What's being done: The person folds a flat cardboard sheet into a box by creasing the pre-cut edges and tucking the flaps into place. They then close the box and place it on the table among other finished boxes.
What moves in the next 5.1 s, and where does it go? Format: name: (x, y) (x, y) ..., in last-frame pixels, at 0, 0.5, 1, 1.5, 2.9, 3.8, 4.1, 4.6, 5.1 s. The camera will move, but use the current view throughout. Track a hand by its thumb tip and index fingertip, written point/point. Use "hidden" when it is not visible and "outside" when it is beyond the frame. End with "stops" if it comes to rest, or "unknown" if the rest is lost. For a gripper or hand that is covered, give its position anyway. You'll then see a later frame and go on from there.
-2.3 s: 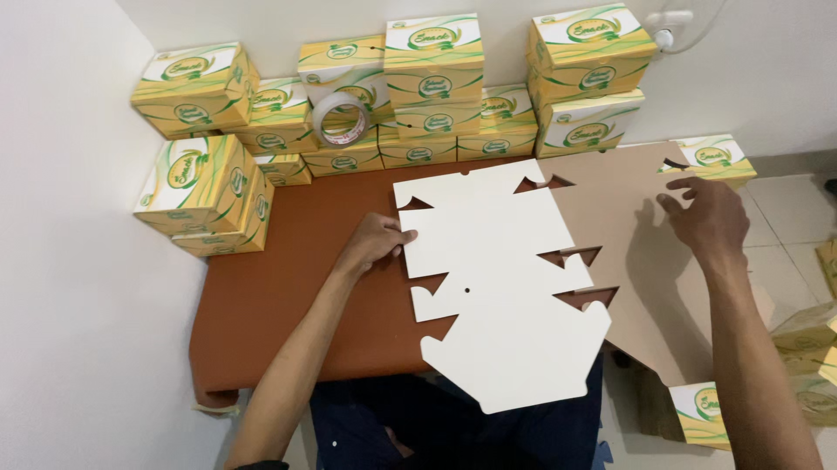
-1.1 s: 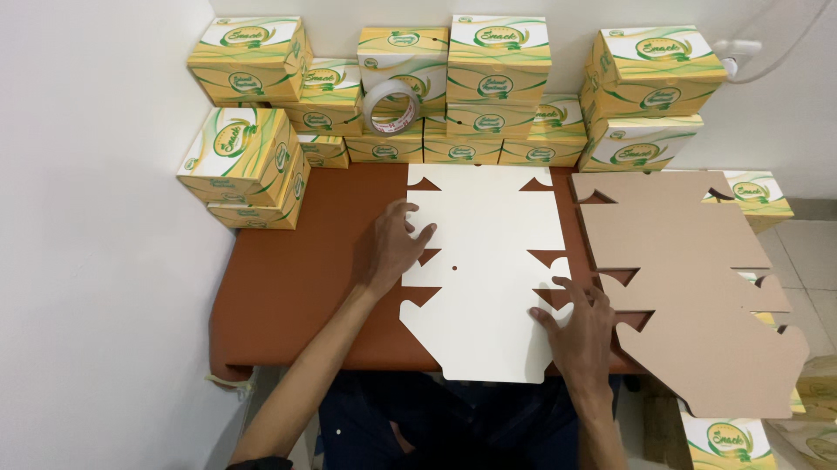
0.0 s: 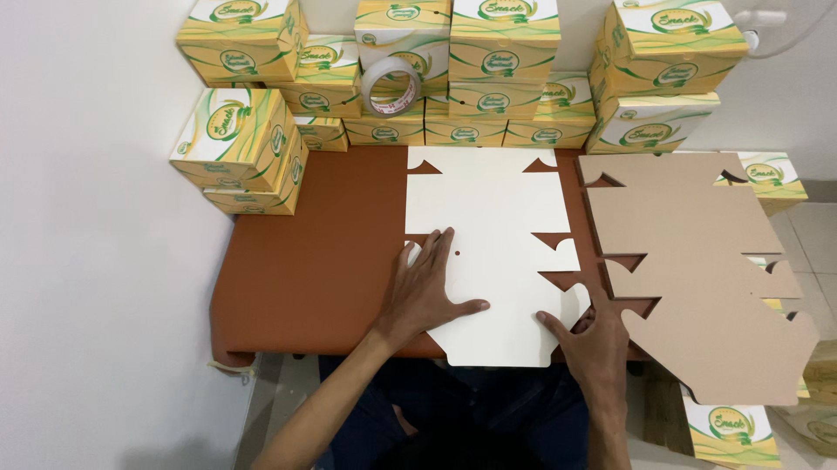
left hand: (488, 307)/(451, 231) (520, 323)/(529, 285) (520, 324)/(528, 284) (521, 326)/(525, 284) (416, 307)/(422, 296) (452, 314)/(427, 267) (489, 332)/(464, 291) (501, 350)/(476, 297) (487, 339)/(472, 290)
right hand: (540, 316)/(572, 285) (545, 315)/(577, 278) (544, 316)/(590, 269) (516, 325)/(531, 282) (516, 312)/(513, 301) (517, 317)/(494, 288) (517, 318)/(495, 289) (514, 319)/(503, 282) (505, 322)/(519, 276)

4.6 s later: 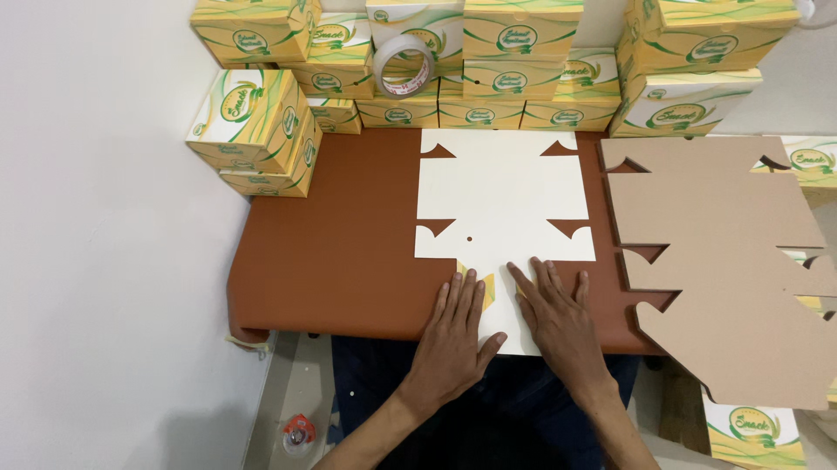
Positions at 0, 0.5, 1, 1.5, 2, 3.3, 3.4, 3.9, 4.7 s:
left hand: (505, 334)/(481, 281) (489, 323)/(477, 273) (448, 309)/(449, 288) (480, 357)/(477, 317) (480, 332)/(475, 316) (466, 349)/(477, 304) (465, 346)/(477, 304) (461, 336)/(471, 322) (522, 284)/(513, 239)
right hand: (520, 304)/(511, 266) (512, 307)/(527, 260) (571, 311)/(556, 284) (527, 366)/(521, 316) (525, 343)/(522, 314) (535, 356)/(529, 302) (536, 354)/(531, 302) (542, 352)/(532, 324) (539, 259)/(585, 226)

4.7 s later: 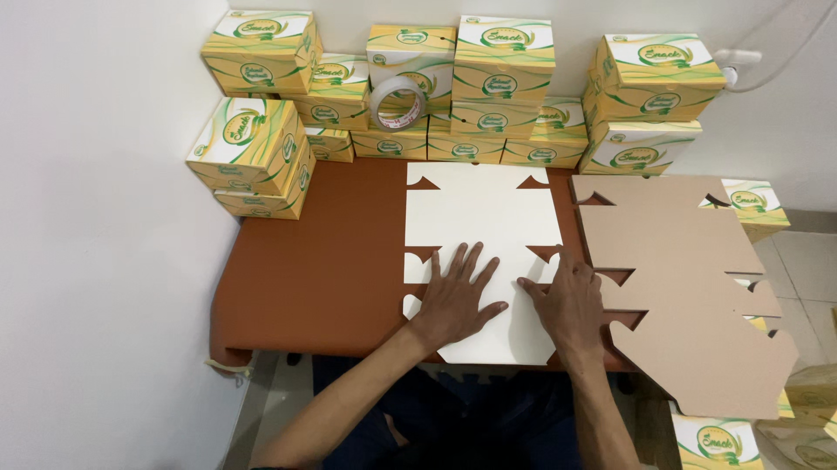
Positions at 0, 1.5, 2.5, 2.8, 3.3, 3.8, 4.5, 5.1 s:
left hand: (506, 304)/(496, 263) (498, 303)/(503, 262) (403, 260)/(415, 249) (411, 254)/(414, 254) (424, 261)/(404, 230) (461, 243)/(452, 239) (476, 287)/(468, 260) (422, 282)/(423, 266)
right hand: (520, 283)/(561, 253) (520, 279)/(547, 220) (471, 282)/(479, 241) (466, 284)/(465, 253) (467, 284)/(465, 255) (467, 285)/(466, 257) (473, 285)/(477, 251) (537, 276)/(534, 268)

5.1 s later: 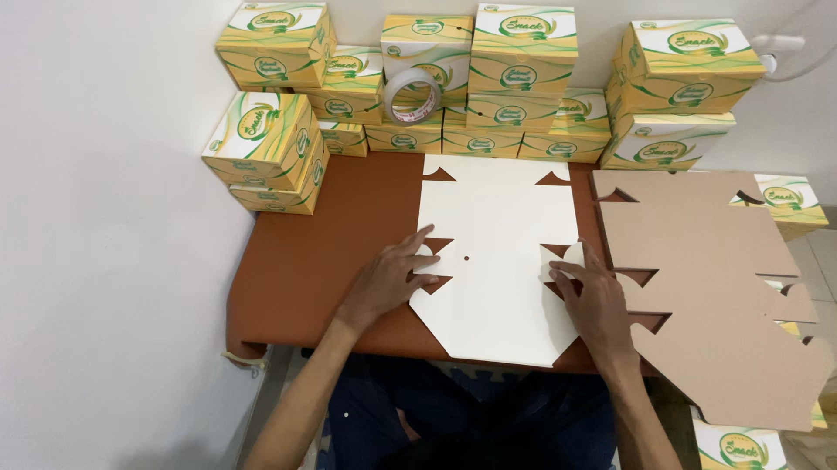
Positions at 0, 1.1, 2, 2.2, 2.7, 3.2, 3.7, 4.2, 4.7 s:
white die-cut snack box sheet with yellow printed side: (497, 257) (495, 280) (501, 221) (502, 222) (494, 226) stops
left hand: (435, 279)/(437, 263) (416, 305)/(424, 269) (448, 252)/(444, 237) (453, 249)/(441, 231) (458, 253)/(429, 228) (477, 243)/(487, 220) (486, 249)/(482, 213) (491, 251)/(481, 215) (481, 231)/(471, 205)
right hand: (554, 275)/(551, 267) (554, 308)/(550, 286) (538, 259)/(599, 232) (540, 265)/(608, 217) (507, 238)/(525, 237) (499, 233)/(498, 206) (491, 232)/(498, 210) (490, 234)/(499, 210) (502, 225)/(499, 211)

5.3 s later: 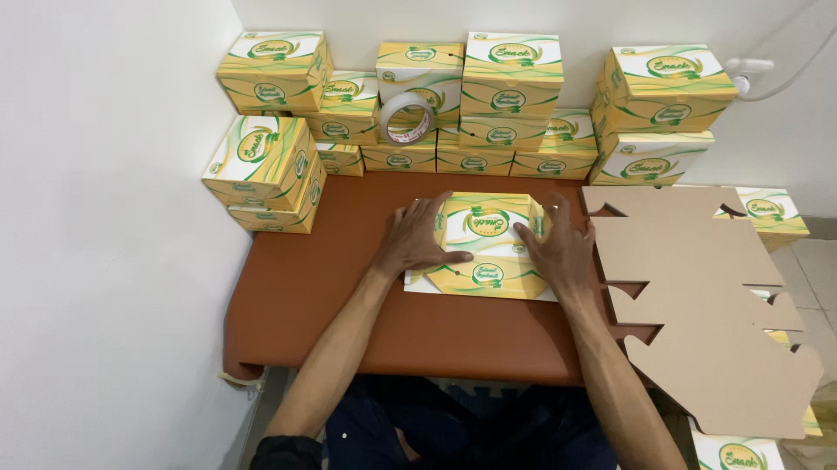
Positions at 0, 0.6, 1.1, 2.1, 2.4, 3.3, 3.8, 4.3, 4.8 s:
white die-cut snack box sheet with yellow printed side: (485, 244) (479, 238) (480, 240) (481, 246) (482, 251) (481, 256) (482, 256) (475, 269) (454, 288)
left hand: (471, 260)/(448, 193) (461, 255)/(434, 176) (443, 262)/(432, 188) (438, 250)/(446, 226) (415, 269)/(443, 256) (472, 278)/(472, 248) (480, 284)/(470, 254) (459, 293)/(460, 266) (470, 311)/(455, 264)
right hand: (516, 227)/(551, 199) (520, 246)/(562, 199) (510, 260)/(546, 229) (530, 259)/(538, 251) (559, 284)/(512, 262) (523, 278)/(492, 259) (518, 270)/(503, 258) (527, 273)/(502, 252) (522, 313)/(495, 298)

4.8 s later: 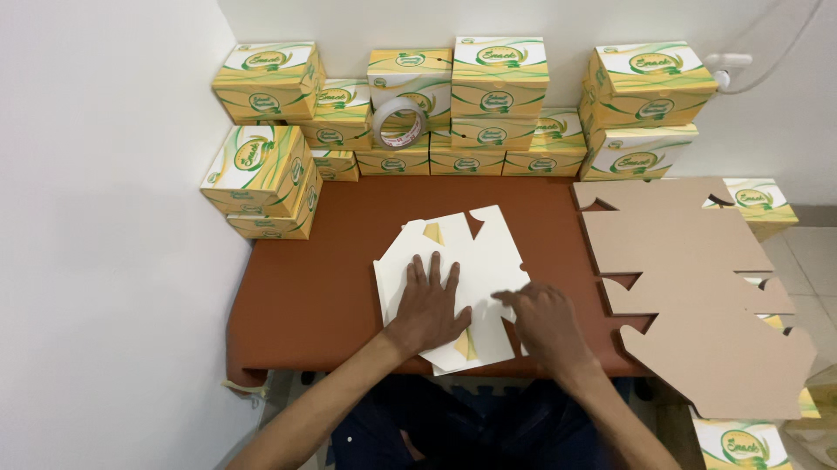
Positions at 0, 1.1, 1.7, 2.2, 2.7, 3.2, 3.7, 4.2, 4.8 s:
white die-cut snack box sheet with yellow printed side: (454, 287) (478, 258) (476, 256) (482, 256) stops
left hand: (470, 310)/(455, 264) (454, 209)/(468, 199) (494, 321)/(504, 291) (498, 324)/(512, 300) (498, 326)/(511, 297) (474, 320)/(490, 275) (454, 313)/(474, 266) (401, 316)/(410, 306) (440, 325)/(404, 274)
right hand: (522, 309)/(494, 296) (512, 301)/(531, 282) (545, 311)/(575, 282) (523, 321)/(566, 285) (529, 318)/(573, 268) (489, 330)/(512, 289) (480, 339)/(497, 298) (477, 341)/(483, 301) (479, 337)/(484, 301)

